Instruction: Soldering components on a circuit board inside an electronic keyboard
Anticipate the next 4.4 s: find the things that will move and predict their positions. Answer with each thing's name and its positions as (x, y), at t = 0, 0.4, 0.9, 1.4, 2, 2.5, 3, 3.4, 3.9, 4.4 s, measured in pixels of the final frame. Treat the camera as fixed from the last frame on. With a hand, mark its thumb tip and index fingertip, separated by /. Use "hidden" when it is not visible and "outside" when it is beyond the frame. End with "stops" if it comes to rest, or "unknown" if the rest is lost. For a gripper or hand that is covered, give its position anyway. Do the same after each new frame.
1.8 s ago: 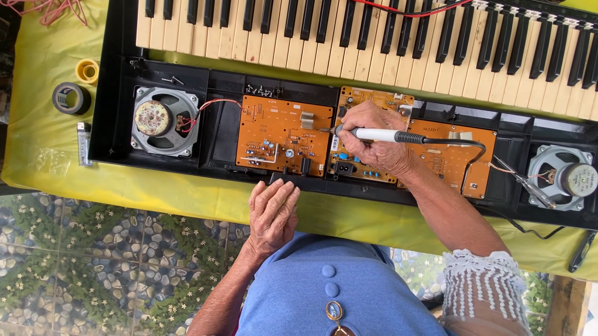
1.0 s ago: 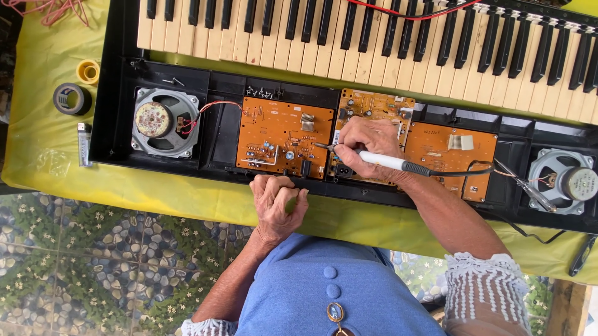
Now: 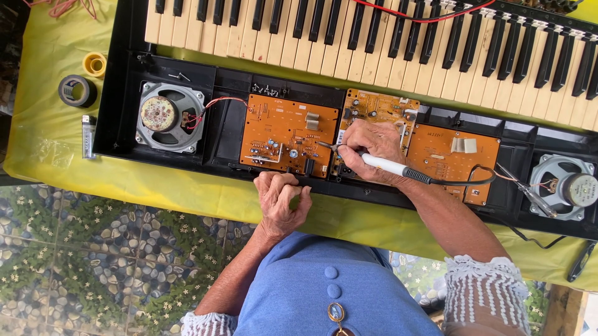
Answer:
white and gray soldering iron: (374, 161) (374, 161) (373, 162) (379, 159) (373, 160) (370, 162) (350, 158) (349, 157) (349, 157) (368, 163)
left hand: (305, 186)/(299, 197) (306, 188)/(300, 196) (305, 187)/(300, 197) (306, 188)/(299, 196) (305, 188)/(300, 197) (306, 187)/(299, 197) (306, 187)/(300, 196) (306, 187)/(299, 196) (307, 188)/(300, 196) (290, 185)/(288, 191)
right hand: (340, 145)/(355, 157) (340, 144)/(354, 157) (339, 145)/(353, 159) (343, 139)/(355, 154) (337, 142)/(348, 154) (335, 144)/(347, 155) (315, 147)/(326, 149) (312, 145)/(324, 148) (312, 145)/(324, 148) (329, 147)/(341, 155)

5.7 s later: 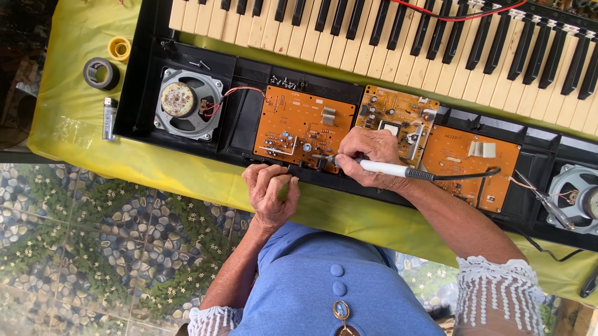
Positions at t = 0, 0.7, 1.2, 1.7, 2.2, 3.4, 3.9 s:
white and gray soldering iron: (372, 166) (380, 161) (383, 165) (388, 169) (388, 163) (391, 124) (389, 124)
left hand: (295, 178)/(292, 180) (307, 175)/(298, 183) (320, 167)/(325, 144) (353, 159)/(354, 143) (348, 154)/(346, 140) (310, 148)/(317, 126) (320, 145)/(333, 130)
right hand: (336, 152)/(349, 165) (343, 146)/(356, 160) (352, 148)/(365, 161) (362, 149)/(372, 157) (355, 153)/(363, 148) (371, 124)/(379, 112) (368, 122)/(372, 113)

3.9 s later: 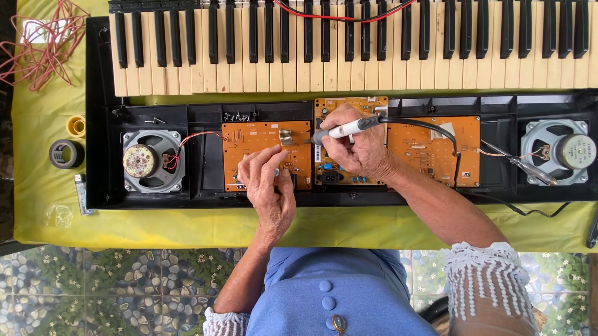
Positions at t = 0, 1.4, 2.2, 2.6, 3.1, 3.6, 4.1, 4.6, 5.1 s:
white and gray soldering iron: (340, 132) (348, 123) (511, 203) (511, 198) (500, 195) (485, 184) (402, 137) (307, 117) (295, 154)
left hand: (282, 169)/(289, 152) (315, 171)/(311, 163) (226, 161)/(220, 145) (219, 166)/(221, 147) (221, 172)/(223, 148) (268, 166)/(260, 141) (279, 167)/(263, 137) (272, 160)/(264, 139) (248, 159)/(265, 142)
right hand: (320, 135)/(321, 126) (328, 126)/(330, 119) (518, 197)/(508, 198) (522, 195)/(500, 189) (511, 193)/(489, 192) (491, 175)/(480, 179) (379, 133)/(378, 126) (285, 122)/(282, 119) (275, 158)/(274, 153)

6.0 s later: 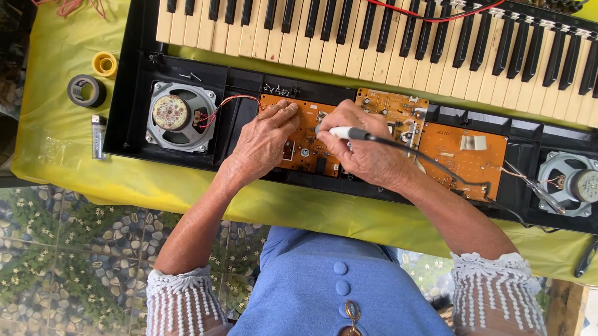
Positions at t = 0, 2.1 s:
white and gray soldering iron: (340, 133) outside
right hand: (324, 129)/(320, 128) outside

